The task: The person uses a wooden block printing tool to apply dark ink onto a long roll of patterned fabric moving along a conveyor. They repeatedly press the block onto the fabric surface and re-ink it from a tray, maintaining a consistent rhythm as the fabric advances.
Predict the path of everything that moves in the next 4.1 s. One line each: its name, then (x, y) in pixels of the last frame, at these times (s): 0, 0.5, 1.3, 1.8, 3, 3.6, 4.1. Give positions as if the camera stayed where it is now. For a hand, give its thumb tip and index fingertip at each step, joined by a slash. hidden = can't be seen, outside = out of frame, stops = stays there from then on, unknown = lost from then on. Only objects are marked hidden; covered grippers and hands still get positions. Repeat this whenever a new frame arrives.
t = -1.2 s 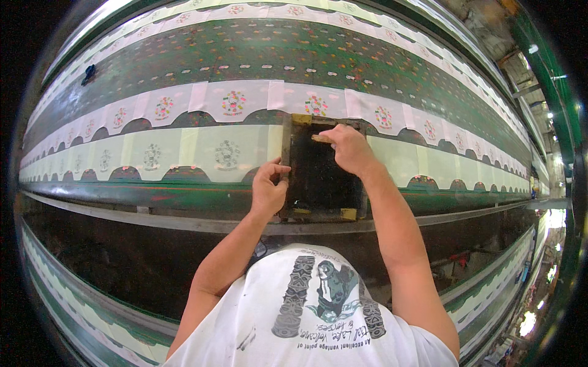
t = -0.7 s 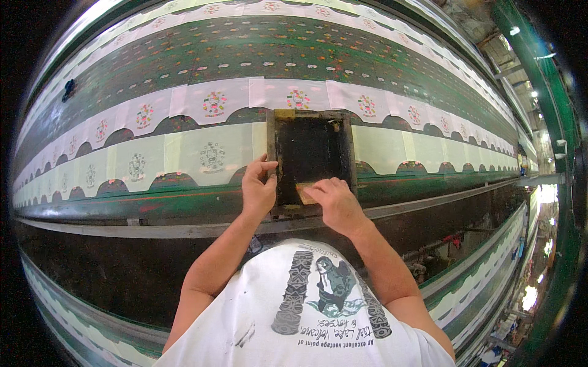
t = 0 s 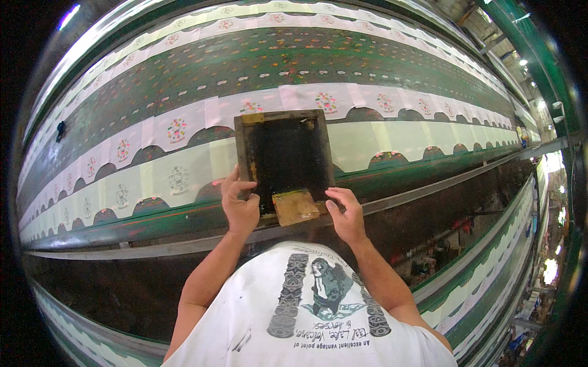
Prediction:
wooden screen printing frame with black ink: (285, 168) (350, 156) (354, 156) (354, 156) (354, 156) (356, 158) (350, 160)
small wooden squeegee: (296, 207) (359, 191) (365, 173) (352, 132) (372, 188) (373, 187) (365, 190)
left hand: (252, 195)/(253, 185) (316, 181)/(318, 173) (321, 174)/(318, 163) (407, 243)/(417, 209) (465, 290)/(482, 260) (316, 150)/(314, 139) (319, 184)/(321, 167)
right hand: (326, 203)/(328, 192) (382, 193)/(382, 183) (373, 173)/(359, 172) (357, 138)/(343, 132) (385, 186)/(384, 176) (391, 191)/(390, 182) (395, 186)/(395, 174)

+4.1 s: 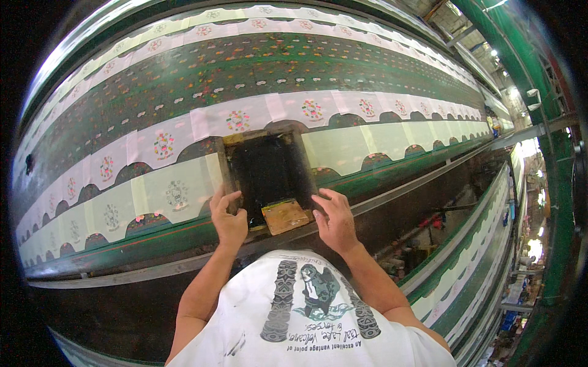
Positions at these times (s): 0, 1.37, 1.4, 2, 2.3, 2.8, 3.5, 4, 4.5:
wooden screen printing frame with black ink: (269, 183) (344, 161) (344, 161) (344, 161) (344, 161) (344, 161) (372, 155) (398, 149) (400, 149)
small wooden squeegee: (285, 217) (362, 187) (362, 186) (345, 148) (340, 138) (353, 187) (381, 184) (401, 174) (407, 169)
left hand: (238, 211)/(237, 193) (319, 188)/(320, 183) (319, 188)/(320, 183) (317, 188)/(318, 184) (317, 189)/(319, 185) (313, 186)/(315, 183) (349, 176)/(355, 173) (372, 169)/(375, 166) (372, 169)/(374, 165)
right hand: (318, 210)/(316, 197) (368, 195)/(360, 188) (368, 194)/(359, 187) (354, 149)/(341, 148) (344, 141)/(333, 138) (356, 197)/(346, 188) (399, 182)/(398, 173) (415, 180)/(416, 171) (413, 173)/(406, 167)

